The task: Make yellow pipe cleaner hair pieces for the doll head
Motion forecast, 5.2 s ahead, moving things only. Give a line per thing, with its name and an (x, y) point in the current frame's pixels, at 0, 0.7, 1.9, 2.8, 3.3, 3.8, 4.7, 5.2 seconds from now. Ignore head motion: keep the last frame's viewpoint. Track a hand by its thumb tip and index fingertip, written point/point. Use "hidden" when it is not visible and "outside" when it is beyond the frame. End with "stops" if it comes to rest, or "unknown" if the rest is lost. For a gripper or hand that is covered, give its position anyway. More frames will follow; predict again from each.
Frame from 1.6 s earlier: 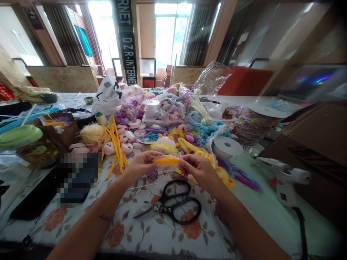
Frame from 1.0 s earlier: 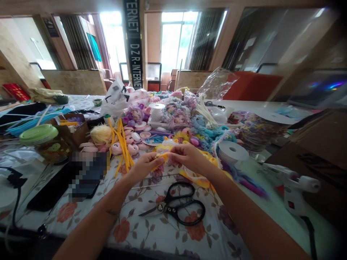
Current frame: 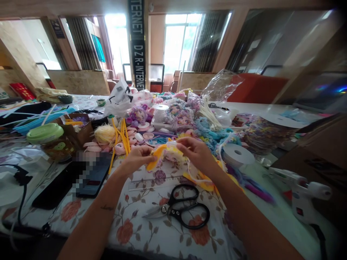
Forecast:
folded yellow pipe cleaner hair piece: (156, 155) (149, 145) (164, 164) (164, 169) (163, 167) stops
doll head with yellow frilly trim: (172, 152) (171, 150) (188, 160) (186, 163) stops
left hand: (158, 157)/(156, 156) (150, 147)/(149, 147) (170, 164)/(168, 154) (171, 167)/(167, 156) (169, 165)/(167, 160) stops
right hand: (176, 146)/(178, 145) (170, 157)/(173, 144) (189, 164)/(186, 150) (190, 163)/(192, 146) (189, 164)/(194, 146) (188, 162)/(192, 146) (188, 162)/(193, 146) (186, 165)/(194, 146)

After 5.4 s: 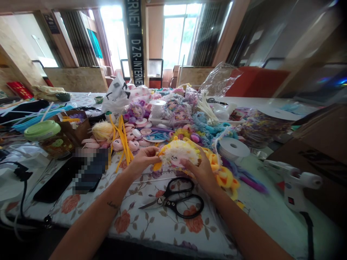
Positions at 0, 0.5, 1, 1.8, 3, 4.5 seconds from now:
folded yellow pipe cleaner hair piece: (158, 161) (155, 158) (161, 153) (159, 148) (156, 161) (140, 140)
doll head with yellow frilly trim: (181, 155) (180, 155) (181, 160) (180, 164) (180, 156) (167, 147)
left hand: (165, 158)/(164, 154) (164, 159)/(163, 153) (161, 153)/(166, 150) (158, 149)/(165, 151) (163, 159)/(164, 147) (141, 139)/(138, 135)
right hand: (181, 158)/(191, 140) (182, 159)/(190, 141) (181, 174)/(194, 148) (186, 175)/(194, 161) (186, 156)/(184, 143) (167, 151)/(173, 137)

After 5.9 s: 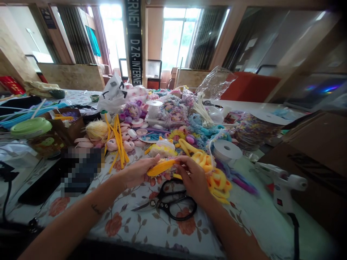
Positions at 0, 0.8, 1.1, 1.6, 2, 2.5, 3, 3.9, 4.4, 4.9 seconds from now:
folded yellow pipe cleaner hair piece: (162, 168) (152, 173) (153, 175) (150, 175) (162, 169) (164, 172) (165, 176) (168, 172) (162, 167) (159, 164)
fuzzy pastel yarn strand: hidden (146, 153) (148, 150) (148, 151) (162, 176) (165, 181) (166, 184) (168, 180) (164, 164) (161, 170)
black scissors: (170, 202) (170, 202) (170, 202) (165, 189) (173, 189) stops
left hand: (161, 155)/(171, 169) (144, 145)/(153, 150) (149, 152)/(151, 152) (152, 154)/(155, 153) (153, 168)/(161, 170) (148, 169)/(153, 172) (149, 173)/(157, 180) (155, 172)/(161, 174) (156, 162)/(155, 157) (161, 167)/(162, 167)
right hand: (177, 163)/(175, 162) (164, 170)/(164, 170) (162, 179)/(164, 170) (159, 194)/(155, 181) (175, 171)/(169, 163) (185, 176)/(176, 177) (185, 181)/(177, 184) (182, 172)/(177, 172) (171, 167)/(175, 175) (169, 168)/(170, 172)

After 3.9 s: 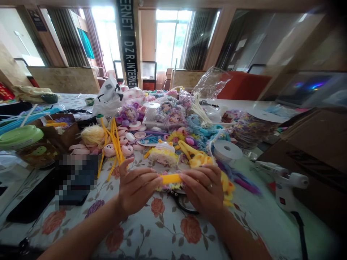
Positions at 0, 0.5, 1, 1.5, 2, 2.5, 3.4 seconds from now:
folded yellow pipe cleaner hair piece: (170, 178) (164, 173) (160, 170) (162, 173) (162, 172) (161, 168) (170, 176)
fuzzy pastel yarn strand: (170, 187) (165, 169) (162, 175) (162, 171) (163, 176) (163, 172) (172, 180)
left hand: (157, 179)/(163, 182) (157, 168)/(156, 162) (162, 173)/(163, 172) (161, 171)/(163, 172) (161, 171)/(163, 171) (161, 169)/(162, 164) (165, 174)/(165, 176)
right hand: (185, 178)/(180, 178) (173, 172)/(177, 180) (170, 174)/(172, 177) (169, 175)/(172, 182) (170, 173)/(173, 179) (171, 171)/(173, 178) (173, 169)/(172, 174)

